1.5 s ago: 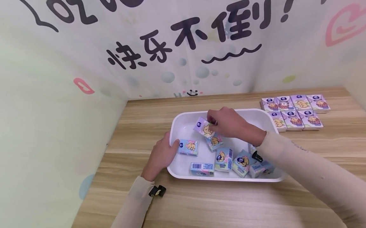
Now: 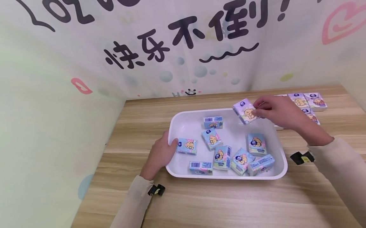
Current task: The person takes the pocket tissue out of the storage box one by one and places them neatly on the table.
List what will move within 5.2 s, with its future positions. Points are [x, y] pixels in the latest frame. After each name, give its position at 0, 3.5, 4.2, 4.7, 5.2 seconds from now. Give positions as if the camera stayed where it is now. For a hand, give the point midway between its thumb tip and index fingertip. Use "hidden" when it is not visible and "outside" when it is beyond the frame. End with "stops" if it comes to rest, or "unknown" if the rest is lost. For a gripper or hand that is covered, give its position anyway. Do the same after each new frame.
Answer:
purple pocket tissue pack: [245, 111] [325, 117] stops
right hand: [252, 111] [326, 107] [259, 149] [261, 161] [262, 162]

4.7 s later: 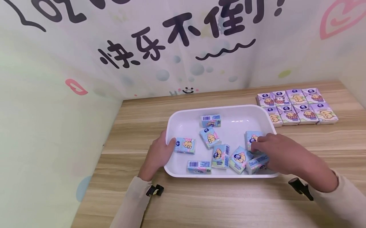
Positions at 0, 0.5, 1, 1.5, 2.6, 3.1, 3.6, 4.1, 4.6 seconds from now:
blue pocket tissue pack with yellow dog: [257, 163] [258, 163] [257, 159] [267, 147] [296, 122] [288, 138] [285, 141] [283, 139] [281, 134]
right hand: [260, 159] [260, 160] [259, 159] [267, 145] [294, 116] [287, 132] [284, 136] [282, 134] [284, 131]

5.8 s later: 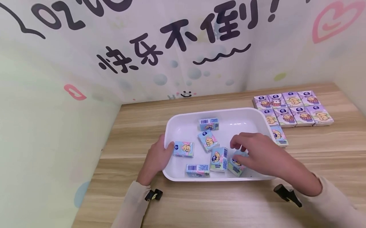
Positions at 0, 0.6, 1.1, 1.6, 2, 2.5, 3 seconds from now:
blue pocket tissue pack with yellow dog: [218, 159] [218, 160] [218, 161] [235, 142] [252, 131] [262, 124] [275, 124]
right hand: [229, 155] [218, 159] [216, 155] [234, 134] [253, 120] [265, 114] [277, 115]

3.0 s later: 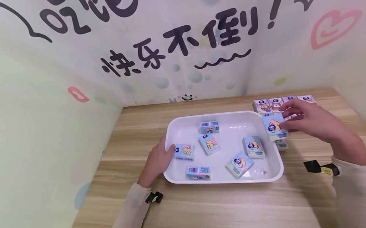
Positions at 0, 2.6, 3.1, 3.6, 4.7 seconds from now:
blue pocket tissue pack with yellow dog: [275, 127] hidden hidden [291, 140] [291, 140]

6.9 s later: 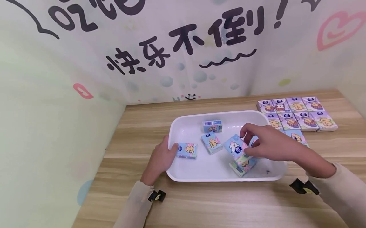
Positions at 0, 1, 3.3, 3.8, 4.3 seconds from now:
blue pocket tissue pack with white dog: [237, 149] [252, 142] hidden hidden [315, 140]
right hand: [240, 146] [256, 140] unknown

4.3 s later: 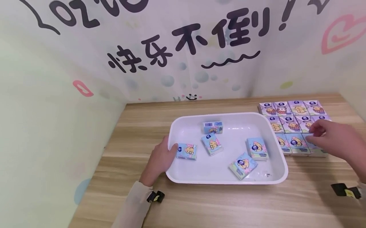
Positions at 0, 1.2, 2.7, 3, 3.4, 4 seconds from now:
blue pocket tissue pack with yellow dog: [243, 166] [243, 166] [230, 159] [235, 159] [242, 154] [253, 146]
right hand: [307, 136] [236, 158] [228, 159] [230, 156] [239, 149] [254, 140]

